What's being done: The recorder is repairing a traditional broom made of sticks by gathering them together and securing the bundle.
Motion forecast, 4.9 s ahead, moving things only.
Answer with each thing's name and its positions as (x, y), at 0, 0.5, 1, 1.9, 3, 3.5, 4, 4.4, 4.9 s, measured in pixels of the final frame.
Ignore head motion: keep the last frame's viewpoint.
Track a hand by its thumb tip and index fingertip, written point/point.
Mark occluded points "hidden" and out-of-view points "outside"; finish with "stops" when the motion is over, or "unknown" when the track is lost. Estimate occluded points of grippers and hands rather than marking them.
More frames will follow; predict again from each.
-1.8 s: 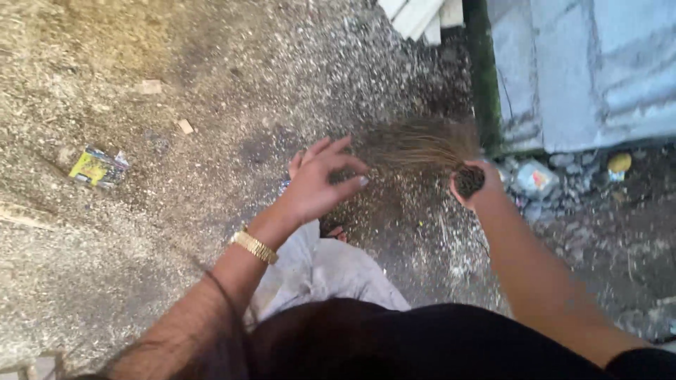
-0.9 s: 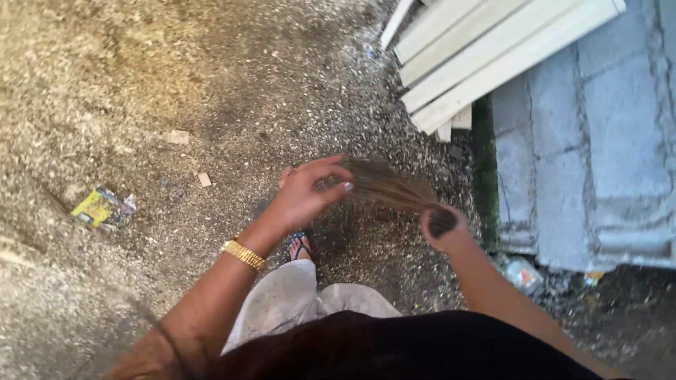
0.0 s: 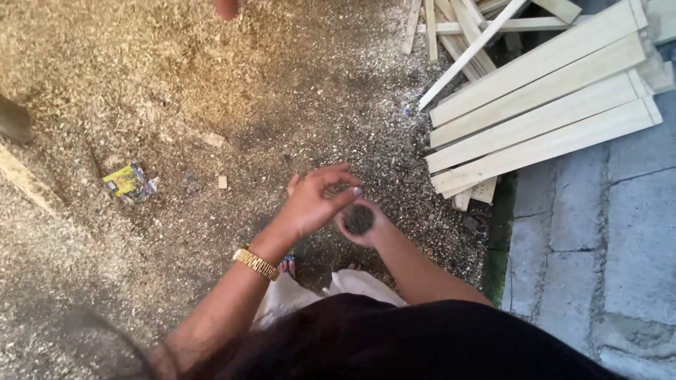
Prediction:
brown stick broom: (353, 211) (447, 236) (449, 227) (444, 227) (444, 230) (447, 233) (455, 240) (454, 219) (437, 219)
left hand: (354, 194)/(356, 186) (419, 210)/(419, 203) (455, 208)/(452, 203) (459, 211)/(456, 207) (460, 218)/(458, 212) (464, 222)/(461, 212) (469, 226)/(467, 221) (471, 224)/(465, 221) (440, 224)/(439, 214)
right hand: (359, 196)/(350, 202) (488, 233)/(468, 234) (477, 216)/(466, 214) (467, 218)/(457, 215) (464, 222)/(451, 219) (465, 228)/(453, 225) (473, 233)/(461, 232) (460, 205)/(449, 208) (469, 225)/(458, 220)

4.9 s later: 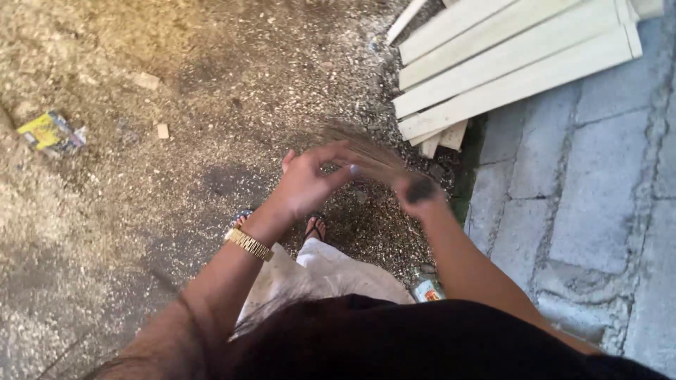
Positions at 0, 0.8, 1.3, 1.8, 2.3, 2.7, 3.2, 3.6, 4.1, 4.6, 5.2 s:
brown stick broom: (382, 167) (286, 104) (350, 105) (340, 142) (406, 184) (371, 166) (380, 175) (436, 187) (297, 177) (35, 174) (71, 153)
left hand: (352, 173)/(355, 162) (335, 146)/(336, 130) (294, 166)/(291, 147) (331, 151)/(333, 131) (362, 154)/(364, 138) (369, 150)/(371, 132) (345, 153)/(347, 137) (336, 148)/(336, 133) (188, 176)/(181, 157) outside outside
right hand: (416, 172)/(403, 167) (319, 105)/(304, 112) (387, 97)/(374, 92) (349, 126)/(328, 126) (447, 183)/(430, 175) (378, 145)/(366, 152) (398, 172)/(394, 174) (447, 184)/(436, 177) (291, 161)/(290, 167) (39, 161)/(43, 176) (71, 132)/(48, 138)

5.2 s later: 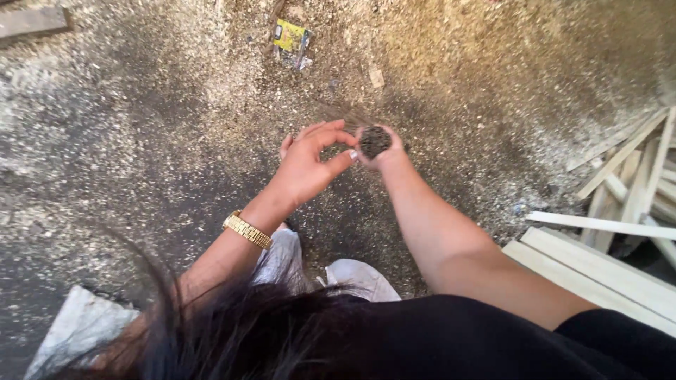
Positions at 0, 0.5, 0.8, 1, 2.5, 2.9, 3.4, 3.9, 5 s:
brown stick broom: (368, 135) (410, 149) (434, 199) (445, 208) (490, 333) (526, 326) (505, 335) (551, 346) (583, 230)
left hand: (352, 160)/(354, 146) (420, 206)/(417, 185) (457, 254)/(452, 234) (479, 272)/(473, 254) (558, 349)/(551, 332) (563, 368)/(557, 348) (565, 377)/(556, 358) (620, 364)/(610, 345) (665, 178)/(660, 177)
right hand: (383, 126)/(372, 118) (412, 142)/(398, 139) (439, 185)/(426, 190) (454, 202)/(442, 195) (524, 361)/(509, 349) (543, 333)/(524, 321) (526, 362)/(517, 355) (569, 348)/(562, 345) (596, 233)/(585, 229)

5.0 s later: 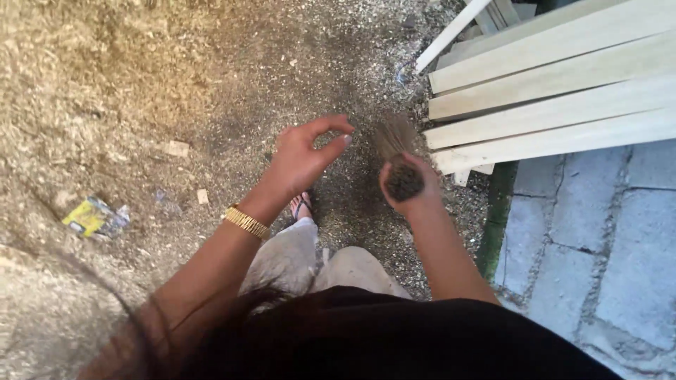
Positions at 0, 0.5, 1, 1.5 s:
brown stick broom: (399, 160) (415, 132) (402, 143) (449, 230)
left hand: (346, 144)/(349, 133) (342, 121)/(346, 113) (388, 139)/(393, 129) (458, 220)/(461, 209)
right hand: (410, 152)/(401, 156) (443, 140)/(433, 134) (429, 156)/(418, 154) (466, 244)/(453, 244)

